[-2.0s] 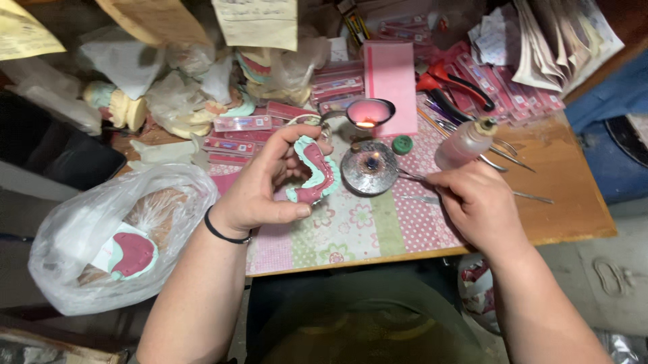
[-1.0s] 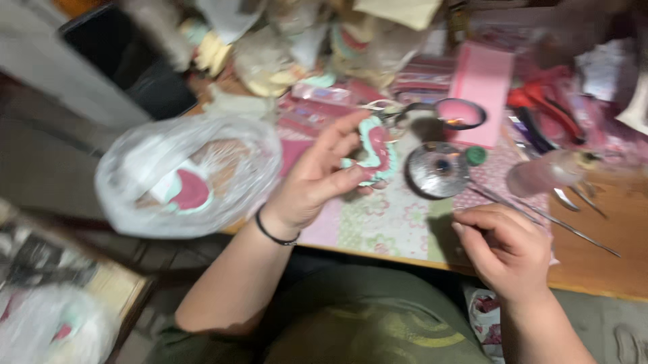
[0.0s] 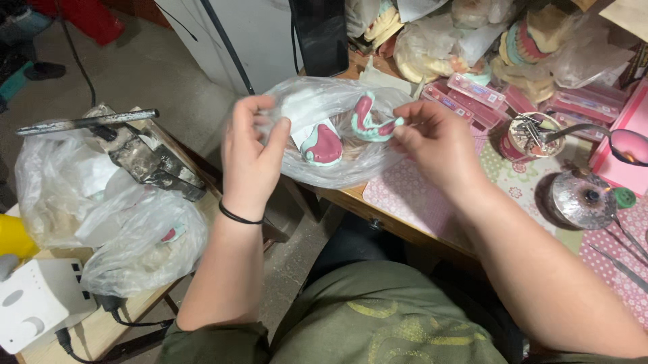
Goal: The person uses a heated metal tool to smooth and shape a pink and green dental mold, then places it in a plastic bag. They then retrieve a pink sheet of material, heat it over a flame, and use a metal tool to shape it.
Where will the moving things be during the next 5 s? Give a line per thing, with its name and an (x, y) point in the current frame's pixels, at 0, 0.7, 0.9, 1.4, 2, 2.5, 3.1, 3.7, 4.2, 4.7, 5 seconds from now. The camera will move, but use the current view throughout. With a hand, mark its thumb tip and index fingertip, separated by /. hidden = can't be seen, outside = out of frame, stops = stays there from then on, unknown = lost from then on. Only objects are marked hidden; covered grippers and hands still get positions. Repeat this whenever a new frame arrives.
U-shaped green dental mold with pink wax: (373, 121) (367, 138) (367, 138) (372, 137) hidden hidden hidden hidden hidden hidden hidden
clear plastic bag with pink-waxed molds: (332, 131) (348, 136) (354, 141) (351, 138) (337, 126) (334, 138) (341, 125) (358, 136) (348, 148) (174, 206) (74, 279)
left hand: (284, 121)/(267, 99) (285, 155)/(287, 93) (286, 153)/(289, 89) (264, 132)/(259, 119) (344, 194)/(348, 137) (276, 156)/(279, 158) (355, 197)/(332, 141) (364, 178)/(354, 118) (347, 192)/(342, 145) (192, 270)/(153, 201) (80, 334)/(27, 277)
right hand: (395, 133)/(396, 114) (401, 133)/(408, 107) (409, 132)/(419, 109) (439, 111)/(443, 92) (363, 176)/(363, 115) (376, 161)/(360, 125) (354, 181)/(346, 139) (353, 192)/(357, 153) (364, 195)/(357, 159) (248, 239)/(231, 211) (86, 216)/(49, 206)

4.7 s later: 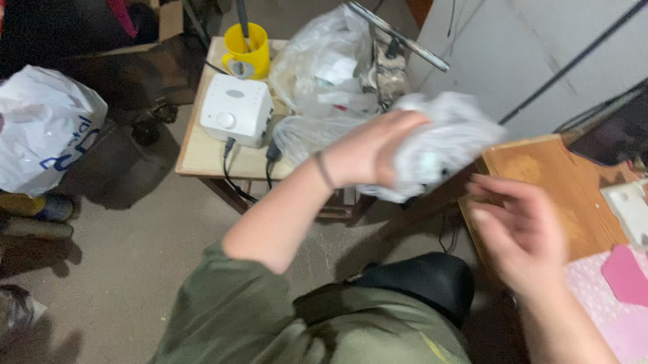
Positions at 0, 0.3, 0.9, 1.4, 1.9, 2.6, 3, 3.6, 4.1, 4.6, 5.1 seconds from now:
clear plastic bag with pink-waxed molds: (437, 144) (317, 124) (246, 66) outside (337, 66) (358, 80) stops
clear plastic bag with plain green casts: (324, 61) (324, 61) (321, 80) outside (617, 173) outside (625, 164) outside outside (611, 205) (616, 208)
left hand: (422, 197)/(438, 129) (301, 162)/(306, 99) (258, 101)/(235, 49) (255, 31)/outside (332, 93)/(325, 70) (590, 246)/(603, 224) (570, 204)/(550, 180) (576, 278)/(578, 278) (565, 251)/(625, 238) (551, 217)/(554, 215) (561, 207)/(624, 162)
right hand: (477, 216)/(489, 186) (355, 94)/(349, 68) (344, 57)/(345, 61) outside outside outside (624, 292)/(613, 285) outside outside (621, 289)/(635, 282) (622, 274)/outside

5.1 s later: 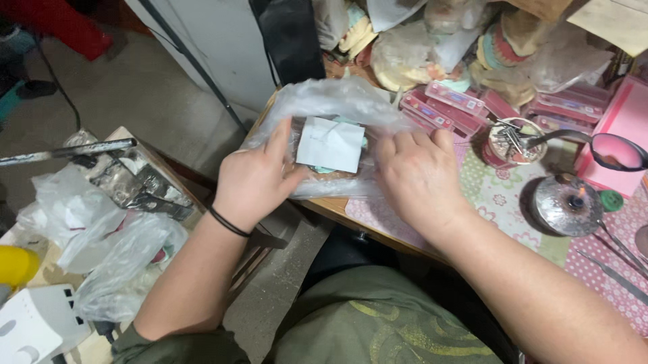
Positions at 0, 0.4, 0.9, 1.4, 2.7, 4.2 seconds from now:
white paper slip: (330, 145) (315, 142) (302, 128) (324, 135) hidden (327, 142)
U-shaped plain green dental cast: hidden (338, 159) (322, 157) (340, 166) (564, 254) (564, 254)
pink wax baseplate sheet: (402, 150) (402, 150) (402, 150) (402, 150) (402, 150) (487, 211)
left hand: (300, 172)/(285, 112) (332, 164)/(301, 107) (286, 137)/(295, 121) (318, 153)/(316, 143) (373, 150)/(387, 144) (534, 246)/(534, 192)
right hand: (383, 172)/(391, 159) (359, 165)/(336, 134) (342, 171)/(351, 155) (362, 157)/(365, 148) (397, 218)/(386, 184) (607, 256)/(616, 252)

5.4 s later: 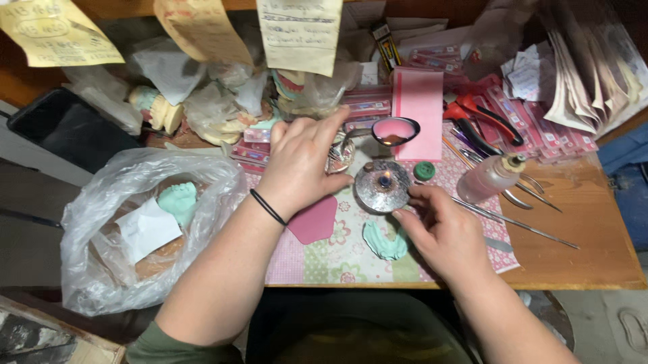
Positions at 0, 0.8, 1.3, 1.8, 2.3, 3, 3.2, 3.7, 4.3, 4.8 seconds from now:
pink wax baseplate sheet: (313, 219) (313, 219) (313, 219) (313, 219) (313, 219) (316, 223) (315, 216) (317, 216) (395, 188) (398, 186)
left hand: (346, 184)/(345, 109) (322, 143)/(329, 127) (323, 144)/(326, 129) (315, 208)/(319, 204) (303, 199)/(306, 198) (324, 215)/(304, 204) (332, 240)/(307, 205) (313, 213)/(318, 191) (342, 174)/(331, 166) (349, 178)/(341, 183)
right hand: (398, 214)/(413, 193) (496, 187)/(560, 167) (479, 196)/(504, 173) (476, 196)/(507, 164) (471, 197)/(500, 172) (518, 190)/(561, 175) (557, 191)/(571, 190) (468, 220)/(474, 215) (418, 188)/(439, 191) (423, 189)/(443, 192)

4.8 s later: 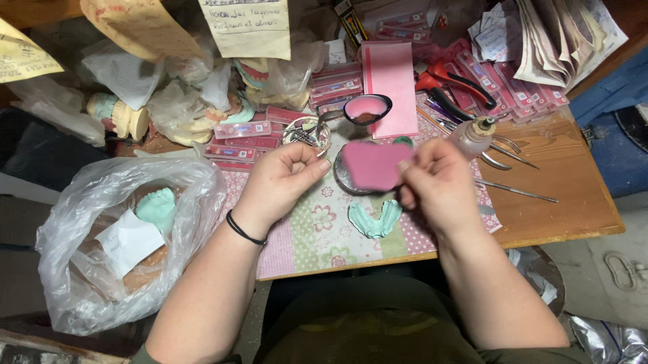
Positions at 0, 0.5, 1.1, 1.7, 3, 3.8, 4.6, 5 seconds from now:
pink wax baseplate sheet: (377, 165) (372, 162) (344, 169) (387, 144) (340, 156) (366, 185) (385, 150) (367, 168)
left hand: (326, 164)/(319, 170) (331, 163)/(329, 178) (320, 156)/(321, 168) (343, 183)/(332, 172) (321, 157)/(322, 172) (339, 172)/(345, 167) (325, 159)/(310, 163) (335, 161)/(332, 173)
right hand: (402, 165)/(421, 165) (398, 162)/(417, 164) (393, 166)/(411, 166) (408, 160)/(424, 155) (392, 162)/(407, 160) (389, 176)/(397, 159) (412, 151)/(425, 149) (394, 166)/(409, 162)

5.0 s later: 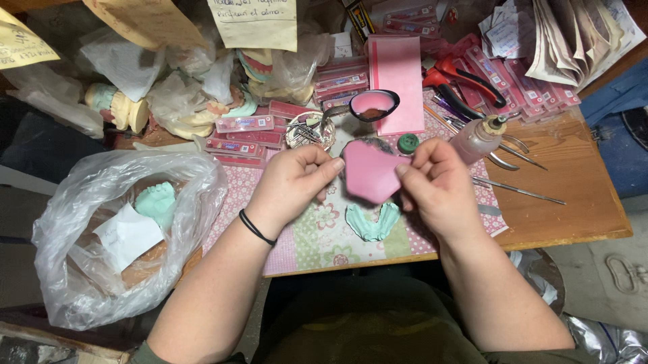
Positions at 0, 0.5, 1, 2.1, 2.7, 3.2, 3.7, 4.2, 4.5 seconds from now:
pink wax baseplate sheet: (373, 171) (342, 163) (354, 174) (383, 157) (371, 173) (376, 176) (373, 178) (363, 196) (382, 162)
left hand: (340, 163)/(336, 175) (318, 147)/(319, 163) (333, 171)/(332, 167) (314, 161)/(308, 178) (307, 162)/(311, 171) (305, 173)/(303, 186) (302, 175)/(294, 190) (297, 173)/(298, 188) (294, 173)/(304, 184)
right hand: (400, 169)/(415, 165) (397, 164)/(413, 162) (416, 160)/(406, 163) (415, 159)/(432, 158) (399, 172)/(415, 168) (406, 171)/(421, 169) (401, 174)/(418, 171) (389, 190)/(406, 186) (412, 163)/(427, 163)

